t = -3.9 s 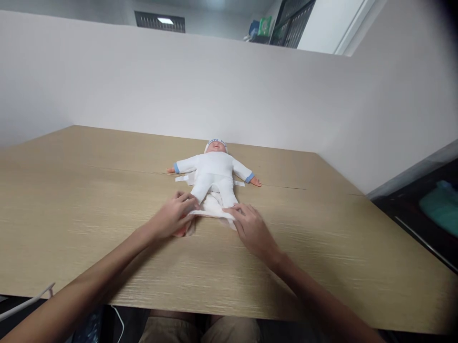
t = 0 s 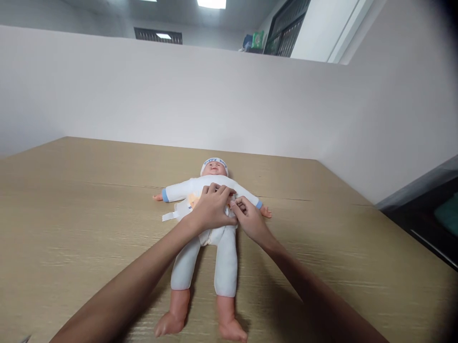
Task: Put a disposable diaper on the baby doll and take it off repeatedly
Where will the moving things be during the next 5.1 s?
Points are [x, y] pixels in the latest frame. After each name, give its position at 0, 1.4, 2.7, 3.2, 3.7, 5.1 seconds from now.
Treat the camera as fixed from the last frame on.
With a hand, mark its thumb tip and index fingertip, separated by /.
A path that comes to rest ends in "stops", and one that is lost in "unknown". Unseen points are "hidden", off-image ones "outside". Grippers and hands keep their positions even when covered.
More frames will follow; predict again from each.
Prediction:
left hand: [235, 217]/[236, 195] [177, 210]/[171, 213] [194, 195]/[193, 190] [196, 190]/[194, 192] [193, 210]/[194, 207] [203, 242]/[199, 242]
right hand: [231, 201]/[234, 207] [182, 206]/[184, 217] [200, 194]/[208, 202] [201, 195]/[209, 201] [218, 201]/[215, 201] [214, 250]/[212, 245]

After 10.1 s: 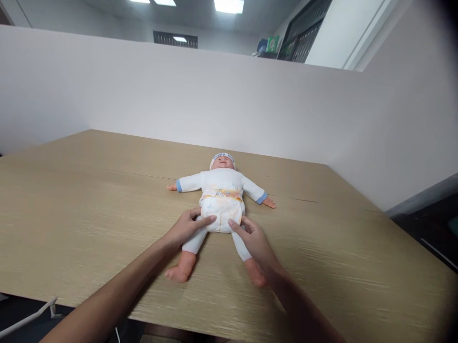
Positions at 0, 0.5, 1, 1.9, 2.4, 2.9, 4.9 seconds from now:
baby doll in white outfit: [221, 200] [221, 200] [221, 200] [221, 200] [222, 202] [222, 208] outside
white disposable diaper: [221, 211] [222, 210] [220, 210] [220, 210] [221, 211] [221, 215] outside
left hand: [216, 217]/[217, 218] [216, 214]/[218, 213] [215, 212]/[215, 210] [199, 215]/[200, 198] [194, 183]/[193, 179] [200, 180]/[195, 178] outside
right hand: [228, 218]/[225, 215] [230, 217]/[228, 218] [231, 217]/[236, 225] [244, 228]/[244, 213] [252, 193]/[255, 184] [248, 191]/[251, 186] [222, 323]/[219, 331]

